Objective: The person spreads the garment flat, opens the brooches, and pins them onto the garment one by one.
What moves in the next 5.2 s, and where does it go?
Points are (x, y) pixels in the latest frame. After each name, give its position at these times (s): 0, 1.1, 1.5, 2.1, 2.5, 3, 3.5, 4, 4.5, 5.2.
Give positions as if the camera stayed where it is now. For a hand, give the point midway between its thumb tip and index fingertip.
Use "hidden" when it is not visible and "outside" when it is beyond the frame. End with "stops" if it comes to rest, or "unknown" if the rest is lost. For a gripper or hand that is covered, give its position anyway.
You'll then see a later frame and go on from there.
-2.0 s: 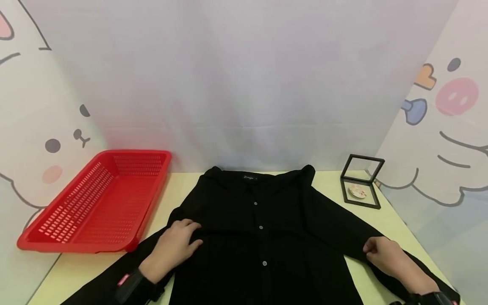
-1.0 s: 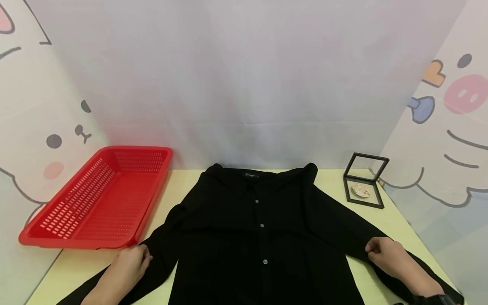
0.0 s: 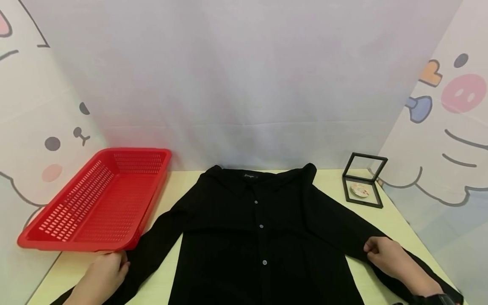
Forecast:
left hand: (131, 263) (143, 279) (192, 242) (200, 206) (198, 195) (197, 192) (190, 185) (191, 193) (192, 216) (217, 184)
right hand: (368, 252) (352, 249) (333, 234) (315, 201) (317, 195) (321, 199) (325, 187) (321, 193) (319, 221) (278, 190)

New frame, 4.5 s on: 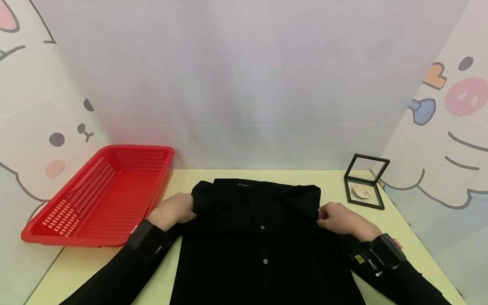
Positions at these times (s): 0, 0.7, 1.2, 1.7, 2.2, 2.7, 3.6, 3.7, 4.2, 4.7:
left hand: (195, 214) (220, 182) (229, 176) (233, 180) (215, 181) (204, 184) (197, 178) (204, 181) (222, 218) (211, 244)
right hand: (320, 221) (280, 190) (283, 179) (293, 180) (300, 185) (311, 191) (322, 186) (319, 186) (308, 208) (301, 250)

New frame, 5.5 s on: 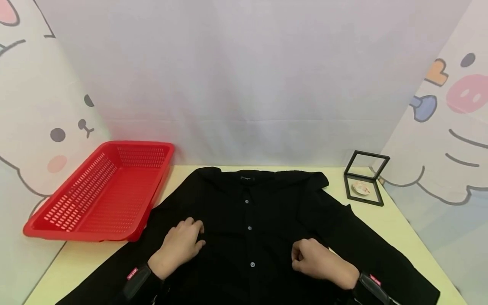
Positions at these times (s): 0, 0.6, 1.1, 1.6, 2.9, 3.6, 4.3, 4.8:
left hand: (207, 240) (197, 209) (189, 216) (192, 214) (203, 242) (200, 250) (201, 243) (210, 267)
right hand: (297, 264) (300, 219) (308, 218) (309, 215) (304, 242) (305, 246) (304, 239) (298, 263)

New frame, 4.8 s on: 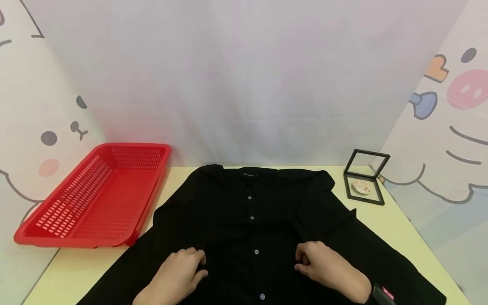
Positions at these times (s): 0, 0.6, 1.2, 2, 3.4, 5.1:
left hand: (209, 271) (204, 302) (221, 235) (223, 171) (229, 168) (251, 196)
right hand: (299, 266) (302, 286) (294, 240) (278, 180) (276, 166) (365, 231)

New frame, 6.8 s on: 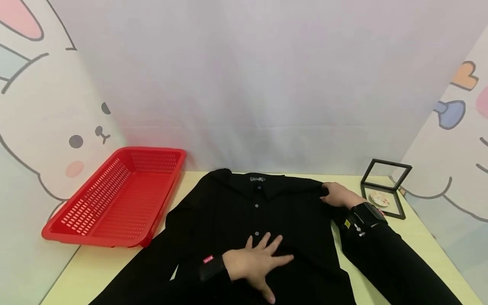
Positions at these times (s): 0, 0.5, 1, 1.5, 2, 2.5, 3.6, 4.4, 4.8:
left hand: (287, 275) (290, 288) (289, 289) (292, 290) (297, 291) (250, 229) (201, 191) (232, 207) (222, 193)
right hand: (324, 192) (331, 186) (352, 217) (329, 203) (324, 206) (306, 191) (256, 189) (238, 194) (240, 204)

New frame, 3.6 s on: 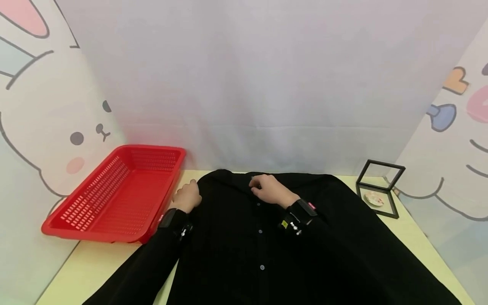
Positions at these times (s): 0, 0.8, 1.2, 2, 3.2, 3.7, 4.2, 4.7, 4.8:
left hand: (200, 190) (231, 205) (221, 191) (211, 177) (204, 190) (201, 189) (196, 198) (207, 193) (214, 182)
right hand: (254, 187) (237, 193) (238, 202) (240, 204) (252, 191) (257, 203) (278, 204) (283, 201) (284, 193)

